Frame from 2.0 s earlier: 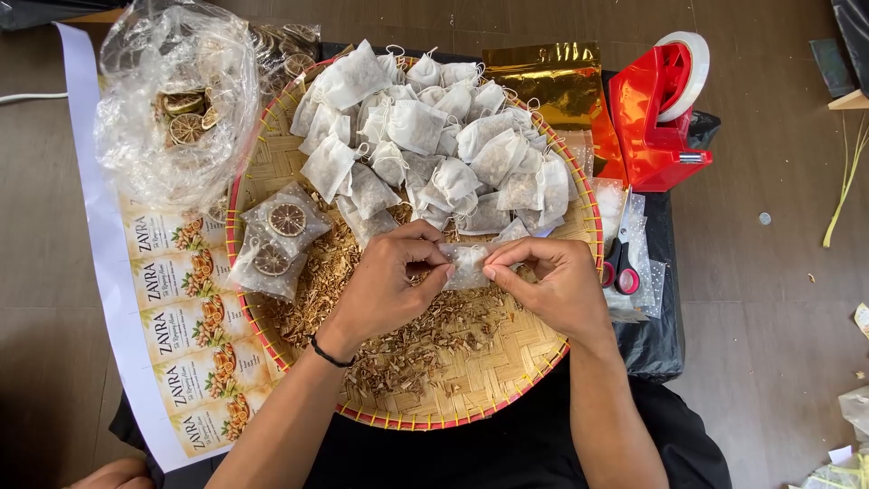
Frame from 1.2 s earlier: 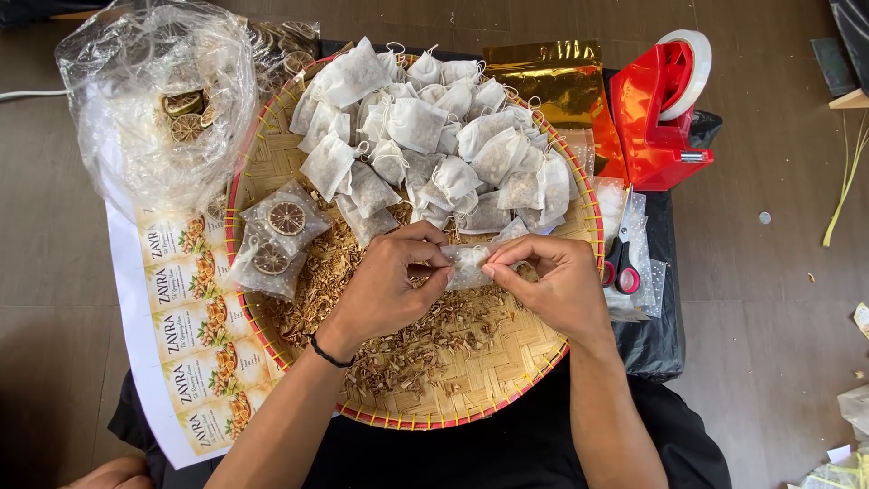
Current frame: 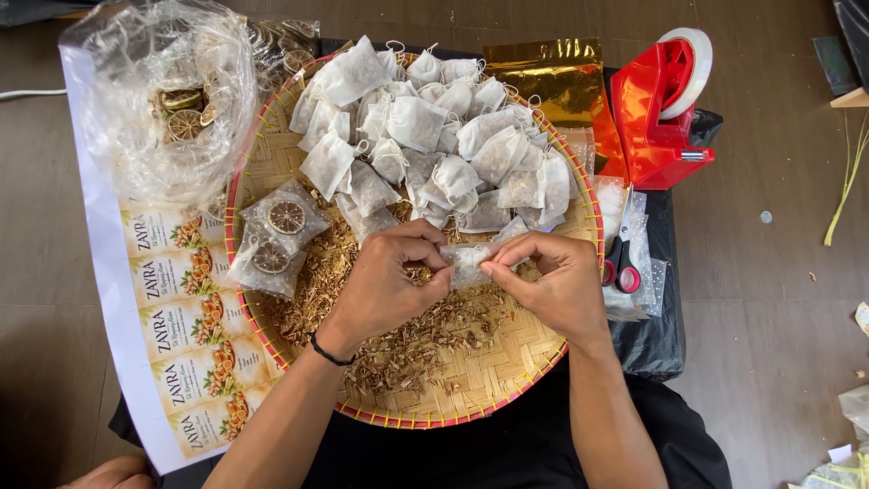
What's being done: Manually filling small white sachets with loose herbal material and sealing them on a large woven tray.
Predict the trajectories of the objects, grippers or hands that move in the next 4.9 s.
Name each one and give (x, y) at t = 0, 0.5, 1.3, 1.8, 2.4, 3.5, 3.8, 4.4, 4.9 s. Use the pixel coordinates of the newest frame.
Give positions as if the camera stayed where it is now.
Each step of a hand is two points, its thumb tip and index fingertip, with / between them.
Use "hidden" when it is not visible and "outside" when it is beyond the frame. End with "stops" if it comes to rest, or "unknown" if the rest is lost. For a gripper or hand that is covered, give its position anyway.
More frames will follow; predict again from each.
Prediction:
clear packet with tea bag and citrus slice: (467, 265) (468, 267) (470, 273) (467, 284) (469, 280) (475, 268) (474, 271) (511, 243) (360, 248)
left hand: (447, 273)/(444, 284) (446, 276)/(444, 282) (438, 274)/(436, 252) (455, 281)/(453, 275) (455, 270)/(455, 266) (453, 271)/(462, 259) (448, 267)/(457, 264) (467, 317)/(461, 316) (462, 317)/(456, 314)
right hand: (486, 268)/(498, 272) (487, 274)/(513, 266) (490, 277)/(498, 244) (490, 288)/(496, 253) (497, 283)/(495, 250) (507, 272)/(502, 257) (496, 281)/(494, 267) (497, 273)/(523, 281) (306, 286)/(338, 273)

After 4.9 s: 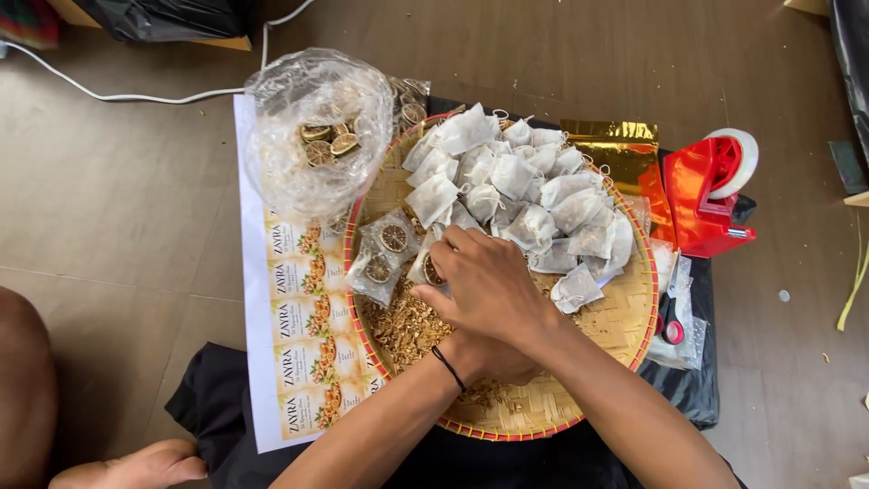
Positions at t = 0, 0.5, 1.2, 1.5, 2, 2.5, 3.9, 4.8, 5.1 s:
clear packet with tea bag and citrus slice: (432, 266) (415, 274) stops
clear dotted plastic sleeve: hidden hidden hidden hidden hidden (652, 224) (559, 295) (561, 317) (564, 320)
left hand: (530, 338)/(521, 334) (529, 332)/(508, 325) (500, 387)/(492, 371) (499, 386)/(492, 373) (503, 373)/(497, 361) (503, 377)/(495, 367) (552, 325)/(526, 278) (526, 326)/(550, 343) (527, 328)/(546, 344)
right hand: (424, 288)/(452, 282) (528, 274)/(548, 288) (597, 346)/(608, 377) (613, 353)/(613, 365) (708, 322)/(710, 310) (666, 234)/(667, 241) (578, 314)/(587, 316) (584, 355)/(588, 306) (579, 321)/(608, 308)

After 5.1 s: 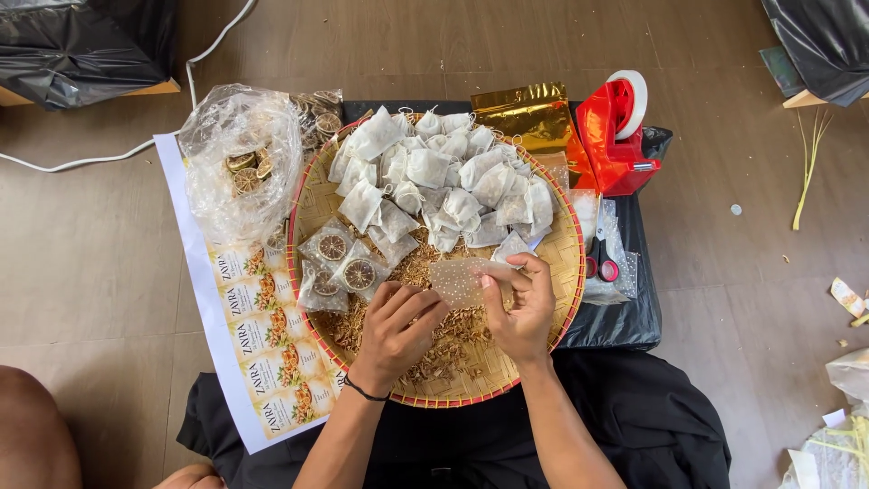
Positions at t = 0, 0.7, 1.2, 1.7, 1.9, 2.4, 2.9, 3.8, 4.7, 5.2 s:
clear dotted plastic sleeve: (464, 283) (454, 296) (439, 272) (436, 269) (434, 271) (448, 278) (452, 280) (438, 294) (420, 304) (420, 301)
left hand: (427, 299)/(448, 309) (431, 295)/(437, 269) (411, 285)/(410, 274) (417, 289)/(423, 279) (417, 289)/(424, 277) (432, 298)/(446, 293) (419, 295)/(431, 272) (426, 314)/(442, 278) (430, 326)/(435, 283) (431, 318)/(427, 280)
right hand: (484, 280)/(504, 262) (471, 289)/(476, 269) (447, 313)/(477, 245) (453, 300)/(482, 239) (456, 296)/(482, 242) (465, 286)/(453, 262) (460, 285)/(455, 289) (440, 309)/(433, 315) (431, 329)/(416, 320) (475, 277)/(491, 250)

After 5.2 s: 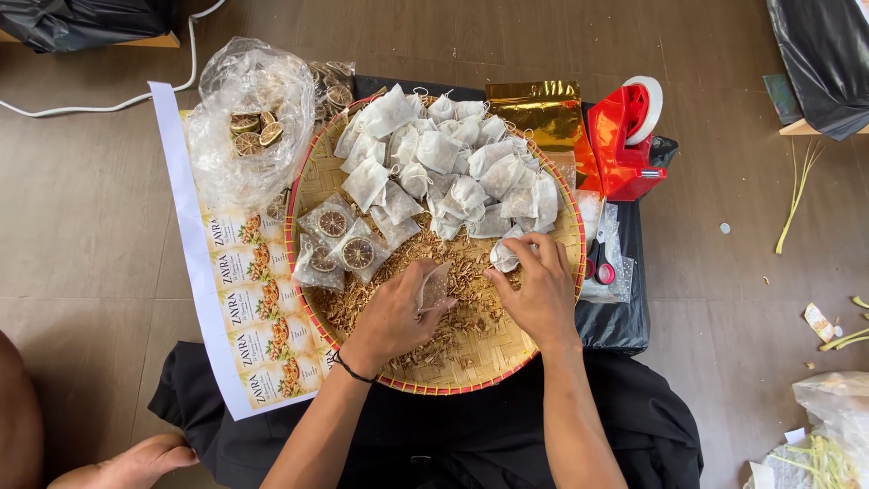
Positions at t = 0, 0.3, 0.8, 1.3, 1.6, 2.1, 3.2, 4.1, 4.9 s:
white filled tea bag: (508, 251) (512, 249) (516, 266) (450, 293) (442, 289) (427, 292) (434, 285) stops
left hand: (442, 306)/(442, 268) (445, 302)/(439, 267) (449, 300)/(442, 269) (434, 311)/(445, 268) (434, 314)/(447, 269) (432, 313)/(448, 265) (444, 302)/(439, 252) (275, 138)/(272, 137) (265, 147)/(282, 117)
right hand: (487, 271)/(506, 246) (506, 264)/(513, 250) (540, 265)/(532, 255) (473, 284)/(463, 281) (465, 282)/(454, 281) (442, 285)/(433, 286) (446, 286)/(440, 284) (443, 294)/(438, 283) (445, 299)/(440, 288)

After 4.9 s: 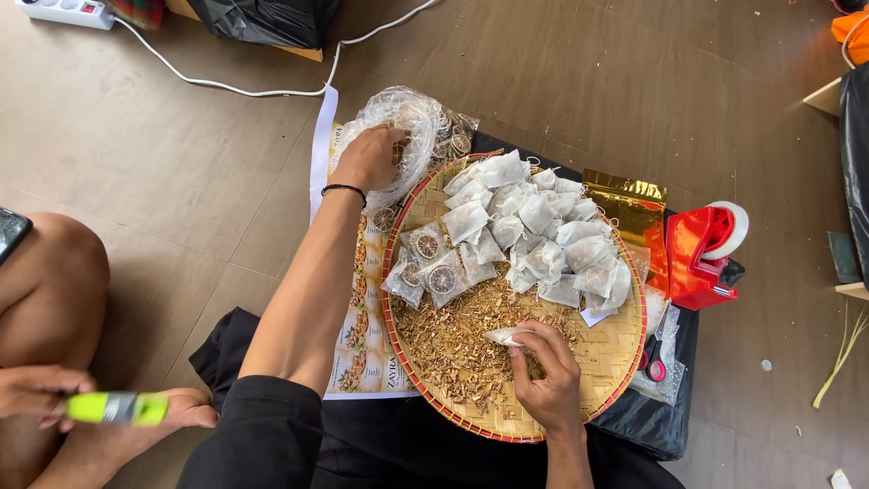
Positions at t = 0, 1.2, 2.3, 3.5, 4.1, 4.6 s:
clear dotted plastic sleeve: (505, 336) (506, 339) (527, 329) (538, 340) (534, 344) (532, 346)
white filled tea bag: (505, 336) (506, 339) (527, 329) (537, 343) (533, 347) (530, 350)
dried citrus slice: hidden (403, 146) (460, 191) (542, 333) (538, 338) hidden
left hand: (380, 165)/(402, 145) (398, 156)/(389, 139) (464, 206)/(467, 181) (539, 337)/(531, 339) (533, 329)/(535, 335) (530, 336)/(530, 337)
right hand: (512, 350)/(512, 339) (510, 353)/(511, 341) (523, 343)/(515, 335) (528, 348)/(525, 347) stops

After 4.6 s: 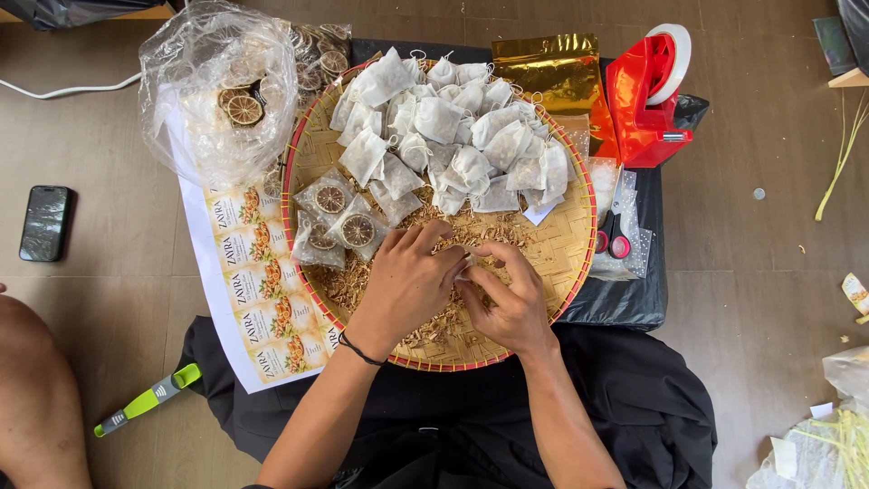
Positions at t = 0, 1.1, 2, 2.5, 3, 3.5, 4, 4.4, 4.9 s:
clear dotted plastic sleeve: (464, 268) (464, 276) (461, 288) (464, 291) (467, 296) (468, 294) (468, 289) (472, 285) (472, 280)
white filled tea bag: (463, 272) (464, 280) (463, 292) (465, 293) (467, 298) (468, 296) (468, 291) (472, 286) (472, 282)
left hand: (456, 259)/(460, 259) (454, 279)/(465, 264) (451, 276)/(465, 265) (451, 276)/(465, 265) (445, 283)/(457, 283) (441, 282)/(457, 285) (447, 286)/(461, 285) (449, 285)/(465, 281) (451, 292)/(467, 275)
right hand: (458, 279)/(459, 276) (477, 282)/(465, 266) (486, 271)/(476, 266) (484, 272)/(478, 268) (488, 277)/(480, 284) (490, 277)/(479, 288) (491, 285)/(477, 283) (480, 280)/(489, 247) (486, 275)/(484, 272)

